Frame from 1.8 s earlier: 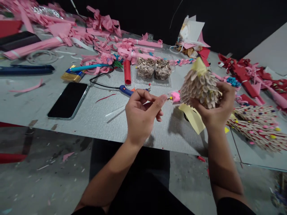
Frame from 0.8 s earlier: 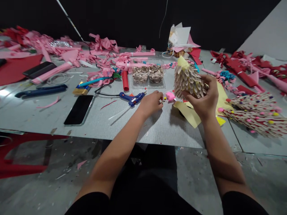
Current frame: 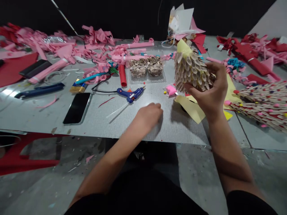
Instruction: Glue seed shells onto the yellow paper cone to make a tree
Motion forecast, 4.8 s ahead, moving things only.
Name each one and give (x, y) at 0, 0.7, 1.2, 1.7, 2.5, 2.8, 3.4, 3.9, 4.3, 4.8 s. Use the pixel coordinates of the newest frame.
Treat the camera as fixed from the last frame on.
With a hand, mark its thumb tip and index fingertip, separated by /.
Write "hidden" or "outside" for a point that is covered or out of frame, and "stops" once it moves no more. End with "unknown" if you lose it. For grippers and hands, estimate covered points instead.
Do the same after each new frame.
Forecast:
yellow paper cone covered in seed shells: (191, 70) (180, 80) (174, 88) (172, 89) (171, 90) (170, 89) (170, 89) (171, 88) (180, 81) (169, 87)
seed shell: hidden (146, 129) (151, 98) (156, 92) (153, 90) (151, 90) (149, 91) hidden hidden hidden
left hand: (157, 115)/(159, 118) (147, 137)/(150, 138) (152, 104)/(153, 102) (153, 98)/(156, 94) (153, 94)/(157, 97) (151, 93)/(156, 99) (149, 93)/(155, 99) (155, 95)/(158, 94) (139, 72)/(143, 72) (143, 65)/(139, 62)
right hand: (186, 85)/(202, 67) (174, 96)/(186, 75) (169, 99)/(177, 80) (167, 100)/(176, 79) (167, 100)/(176, 81) (167, 100)/(176, 80) (167, 100)/(176, 81) (169, 98)/(177, 79) (176, 92)/(188, 76) (167, 96)/(175, 83)

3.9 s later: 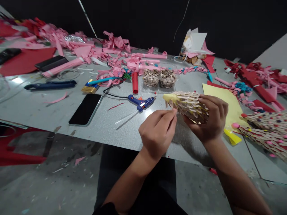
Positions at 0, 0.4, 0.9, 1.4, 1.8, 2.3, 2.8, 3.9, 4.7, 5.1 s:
yellow paper cone covered in seed shells: (187, 106) (194, 98) (182, 102) (175, 108) (179, 114) (181, 118) (179, 121) (178, 121) (179, 122) (176, 119)
seed shell: hidden hidden hidden hidden hidden (156, 67) (188, 101) hidden hidden hidden
left hand: (173, 111)/(177, 111) (164, 88)/(167, 88) (156, 75)/(153, 72) (152, 69)/(153, 68) (153, 70)/(154, 69) (155, 69)/(156, 69) (183, 99)/(186, 102) (181, 105)/(183, 108) (180, 112)/(188, 109) (154, 67)/(156, 68)
right hand: (183, 114)/(196, 99) (188, 108)/(202, 95) (180, 111)/(188, 99) (172, 118)/(181, 103) (190, 123)/(178, 105) (192, 124)/(175, 108) (190, 128)/(178, 111) (185, 129)/(174, 107) (185, 130)/(174, 108) (187, 128)/(175, 108)

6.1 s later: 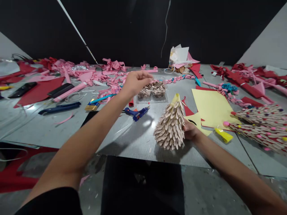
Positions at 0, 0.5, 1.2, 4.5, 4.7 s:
yellow paper cone covered in seed shells: (171, 124) (171, 129) (168, 130) (184, 140) (183, 142)
seed shell: (153, 79) (166, 113) (162, 111) (170, 129) (170, 129)
left hand: (151, 82)/(152, 80) (169, 115)/(159, 113) (167, 113)/(156, 111) (173, 131)/(166, 128) (175, 135)/(166, 132)
right hand: (181, 130)/(167, 116) (182, 134)/(166, 118) (179, 135)/(166, 119) (183, 134)/(173, 125) (183, 137)/(173, 127)

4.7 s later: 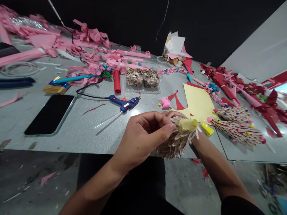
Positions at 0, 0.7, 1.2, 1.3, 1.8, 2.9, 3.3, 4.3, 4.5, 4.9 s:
yellow paper cone covered in seed shells: (178, 137) (174, 138) (171, 137) (171, 137) (165, 132) (168, 130) (162, 121) (163, 131) (161, 133) (157, 134)
seed shell: (175, 126) (172, 124) (169, 123) (169, 123) hidden hidden hidden hidden hidden hidden
seed shell: hidden hidden hidden hidden hidden hidden (147, 85) (152, 136) (150, 130) (141, 133)
left hand: (180, 132)/(171, 129) (182, 124)/(167, 131) (180, 127)/(163, 132) (179, 127)/(163, 132) (142, 73)/(138, 82) (141, 69)/(139, 66) (138, 87)/(146, 85) (150, 135)/(153, 138) (150, 129)/(150, 131) (140, 131)/(142, 132)
right hand: (179, 132)/(168, 121) (178, 128)/(166, 120) (188, 137)/(165, 120) (186, 139)/(165, 120) (183, 138)/(164, 115) (185, 134)/(164, 115) (175, 128)/(164, 108) (163, 148)/(174, 130) (160, 155)/(169, 139) (163, 148)/(174, 128)

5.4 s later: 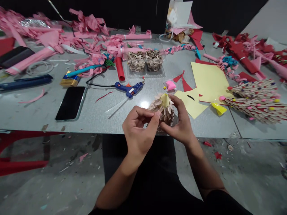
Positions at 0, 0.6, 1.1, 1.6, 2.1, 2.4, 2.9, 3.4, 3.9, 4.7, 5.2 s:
seed shell: hidden hidden hidden hidden hidden hidden (160, 101) (166, 106) (167, 105) (165, 108) (167, 105)
left hand: (160, 111)/(154, 116) (163, 109)/(146, 115) (148, 109)/(129, 121) (139, 55)/(139, 54) (142, 57)/(139, 52) (141, 49)/(137, 47) (154, 102)/(158, 105) (161, 115)/(165, 112) (162, 116)/(167, 113) (160, 116)/(165, 117) (162, 116)/(168, 110)
right hand: (161, 120)/(167, 95) (160, 120)/(164, 98) (156, 119)/(168, 95) (160, 120)/(174, 96) (160, 120)/(173, 97) (160, 119)/(171, 98) stops

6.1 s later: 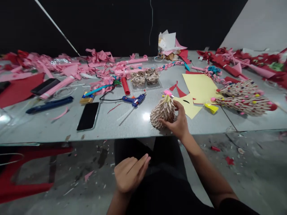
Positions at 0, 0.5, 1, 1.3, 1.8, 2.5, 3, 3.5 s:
blue hot glue gun: (135, 100) (135, 100) (135, 100) (135, 100) (137, 101) (138, 119) (147, 124) (148, 122)
left hand: (146, 156)/(148, 156) (157, 136)/(152, 123) (166, 127)/(150, 104) (144, 124)/(138, 108) (132, 101)/(134, 99) (137, 115)/(138, 113) (143, 116)/(144, 119) (144, 116)/(144, 119)
right hand: (158, 119)/(172, 101) (165, 121)/(177, 104) (164, 127)/(174, 110) (169, 123)/(180, 103) (168, 122)/(177, 101) (176, 120)/(175, 120) stops

